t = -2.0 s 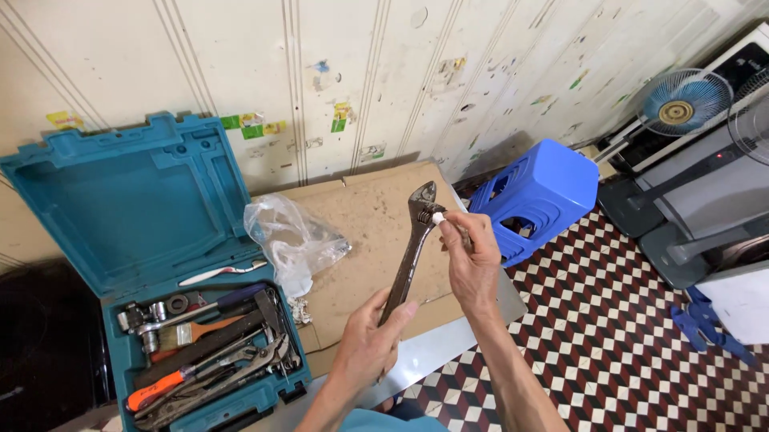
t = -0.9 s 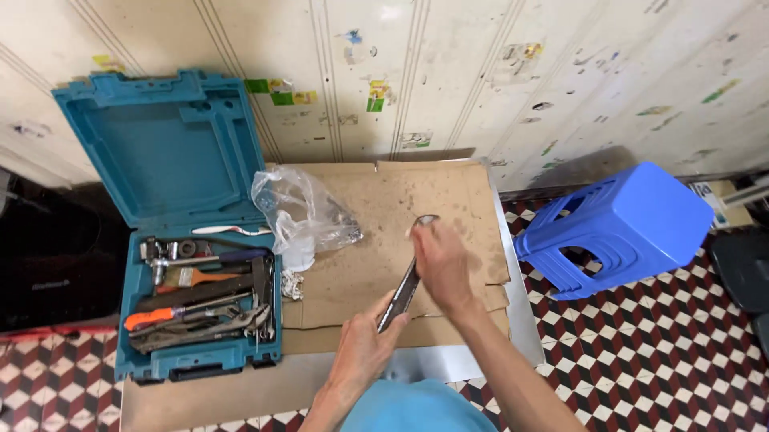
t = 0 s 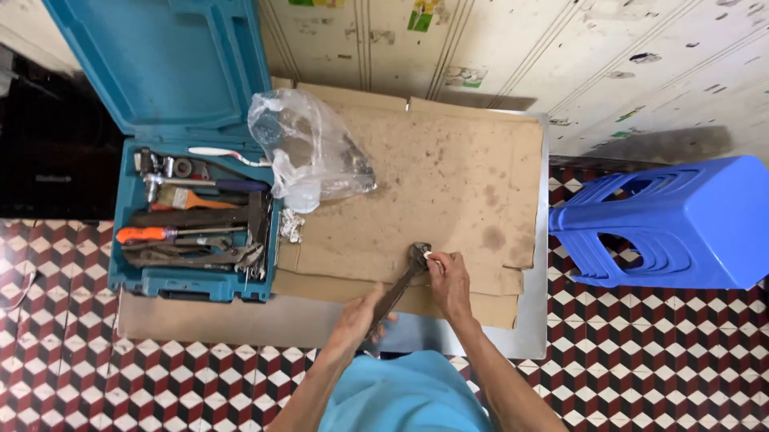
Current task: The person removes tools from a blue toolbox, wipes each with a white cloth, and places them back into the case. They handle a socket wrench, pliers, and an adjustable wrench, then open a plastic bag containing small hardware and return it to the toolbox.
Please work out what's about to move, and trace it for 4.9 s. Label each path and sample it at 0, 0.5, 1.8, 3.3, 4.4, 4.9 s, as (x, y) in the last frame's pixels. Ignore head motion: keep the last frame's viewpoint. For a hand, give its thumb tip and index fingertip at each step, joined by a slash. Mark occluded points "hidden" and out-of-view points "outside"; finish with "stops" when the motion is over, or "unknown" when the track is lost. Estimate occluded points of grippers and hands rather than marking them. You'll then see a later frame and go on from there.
large adjustable wrench: (393, 294) (384, 298) (393, 290) (392, 296) (441, 287) (440, 322)
small white cloth: (429, 257) (419, 269) (367, 315) (380, 320) hidden hidden
left hand: (381, 287)/(395, 321) (354, 306)/(368, 307) (370, 322)/(376, 308) (372, 335)/(354, 284) (403, 316)/(410, 336) (410, 278)/(424, 276)
right hand: (431, 264)/(429, 258) (414, 272)/(411, 274) (375, 312)/(365, 302) (367, 314)/(362, 309) (431, 264)/(430, 282) (417, 312)/(427, 337)

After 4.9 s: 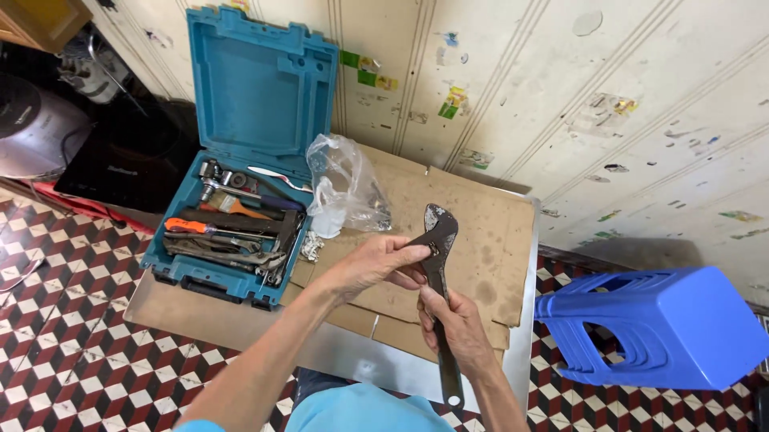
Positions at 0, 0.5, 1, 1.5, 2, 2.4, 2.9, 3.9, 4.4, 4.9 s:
large adjustable wrench: (441, 298) (433, 297) (443, 299) (484, 299) (510, 310) (510, 303) (511, 282) (495, 276) (489, 281) (484, 284)
left hand: (426, 252)/(434, 260) (429, 261)/(424, 251) (442, 246)/(446, 244) (491, 212)/(489, 211) (519, 234)/(517, 231) (513, 252)/(523, 254) (526, 238)/(527, 234) (519, 219)/(508, 236) (510, 218)/(497, 244) (510, 228)/(501, 241)
right hand: (423, 290)/(428, 314) (417, 290)/(421, 312) (447, 259)/(421, 286) (484, 254)/(465, 274) (510, 261)/(494, 280) (513, 254)/(496, 271) (497, 271)/(482, 284) (488, 262)/(473, 271) (484, 265)/(468, 276) (481, 266)/(465, 276)

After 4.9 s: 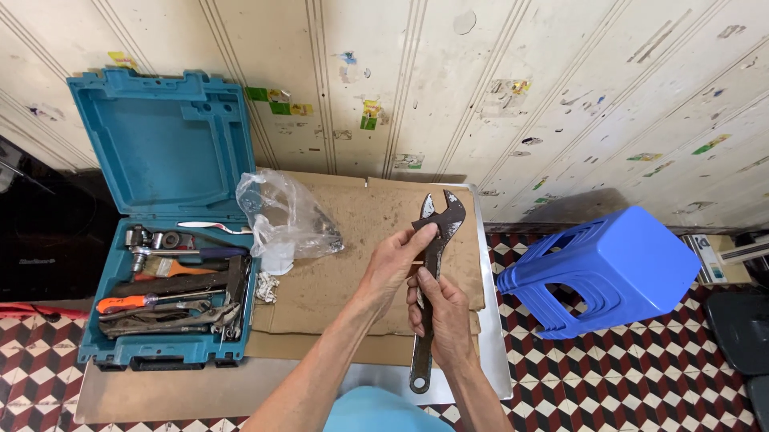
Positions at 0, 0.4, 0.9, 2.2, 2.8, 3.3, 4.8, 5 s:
large adjustable wrench: (428, 288) (405, 294) (383, 304) (372, 307) (353, 312) (349, 316) (328, 288) (326, 287)
small white cloth: hidden (420, 327) hidden (436, 305) (421, 327) (386, 343) hidden (365, 266)
left hand: (435, 231)/(434, 244) (412, 260)/(424, 269) (388, 275)/(402, 282) (387, 275)/(386, 314) (368, 292)/(364, 322) (354, 308)/(355, 320) (308, 297)/(317, 294) (307, 295)/(318, 295)
right hand: (423, 271)/(411, 284) (412, 292)/(399, 303) (404, 245)/(404, 260) (433, 276)/(422, 280) (418, 307)/(423, 299) (389, 331)/(397, 321) (358, 285)/(353, 272) (364, 268)/(364, 263)

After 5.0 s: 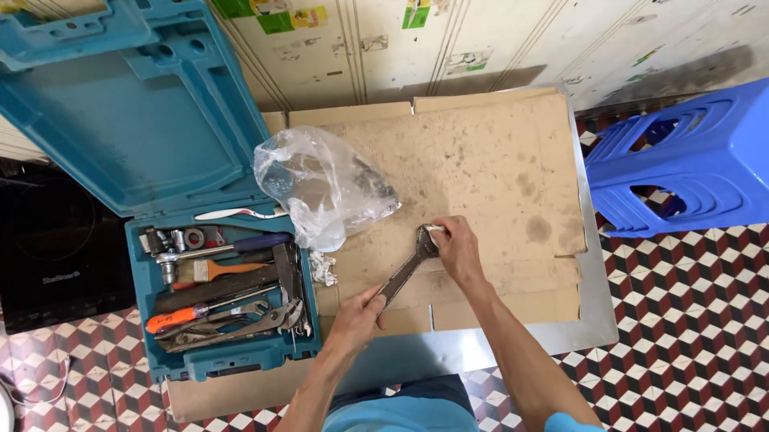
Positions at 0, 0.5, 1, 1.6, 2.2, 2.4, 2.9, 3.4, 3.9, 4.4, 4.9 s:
small white cloth: (434, 229) (429, 226) (445, 232) (425, 252) (414, 221) (445, 227) (429, 230) (394, 263) (430, 247) (442, 214) (422, 231)
left hand: (381, 297)/(390, 286) (382, 299)/(383, 286) (383, 302)/(391, 293) (388, 301)/(407, 297) (388, 297)/(395, 288) (385, 291)/(382, 316) (386, 300)/(382, 324) (383, 299)/(392, 307) (397, 302)/(414, 301) (398, 311)/(417, 315) (389, 315)/(403, 326)
right hand: (433, 233)/(432, 225) (432, 235)/(431, 229) (449, 244)/(443, 239) (432, 246)/(432, 238) (419, 237)/(417, 234) (447, 241)/(444, 238) (424, 245)/(419, 243) (399, 276)/(396, 282) (436, 247)/(431, 254) (432, 229)/(431, 227) (418, 246)/(416, 241)

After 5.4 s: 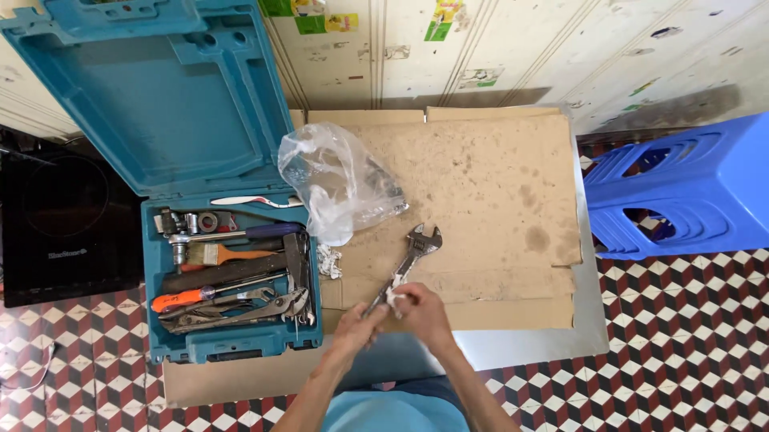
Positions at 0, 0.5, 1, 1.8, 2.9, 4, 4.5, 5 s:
large adjustable wrench: (398, 274) (391, 270) (389, 285) (366, 356) (230, 295) (226, 234) (223, 228) (231, 228)
small white cloth: (395, 292) (425, 289) (433, 316) (390, 344) hidden hidden hidden hidden
left hand: (382, 306)/(378, 315) (372, 302)/(366, 294) (389, 315)/(380, 325) (355, 428)/outside (203, 373)/(199, 353) (161, 269)/(137, 248) (163, 245)/(141, 220) (159, 257)/(143, 235)
right hand: (398, 300)/(394, 292) (437, 299)/(435, 280) (434, 295)/(435, 286) (376, 302)/(376, 299) (247, 305)/(244, 291) (228, 247)/(218, 232) (219, 235)/(213, 220) (234, 237)/(229, 221)

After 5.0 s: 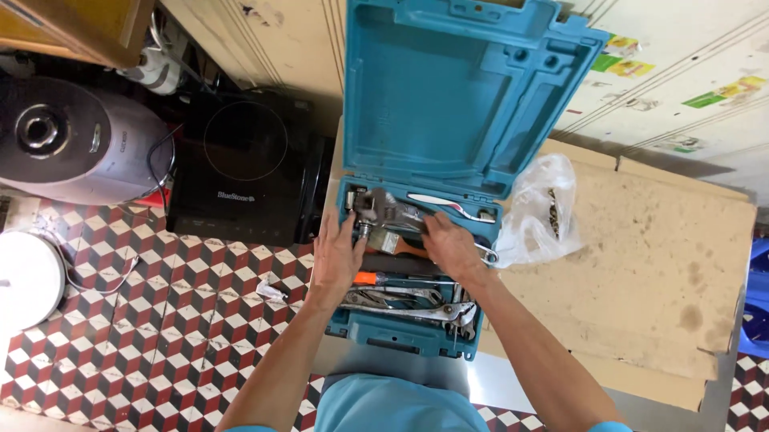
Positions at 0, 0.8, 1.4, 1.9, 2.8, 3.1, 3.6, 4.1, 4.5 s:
large adjustable wrench: (425, 229) (453, 231) (415, 230) (420, 223) stops
small white cloth: hidden hidden hidden (467, 275) (472, 281) (471, 280) (480, 300) hidden hidden
left hand: (365, 240)/(355, 215) (370, 239)/(370, 236) (370, 234)/(363, 201) (383, 223)/(368, 186) (374, 230)/(354, 196) (378, 230)/(358, 197) (397, 231)/(394, 197) (408, 264)/(412, 252) (432, 279)/(433, 266)
right hand: (425, 238)/(425, 222) (454, 250)/(460, 233) (412, 239)/(412, 219) (480, 247)/(483, 243) (481, 252)/(489, 244) (486, 254)/(492, 246) (494, 266)/(496, 244) (475, 286)/(482, 282) (465, 293)/(477, 301)

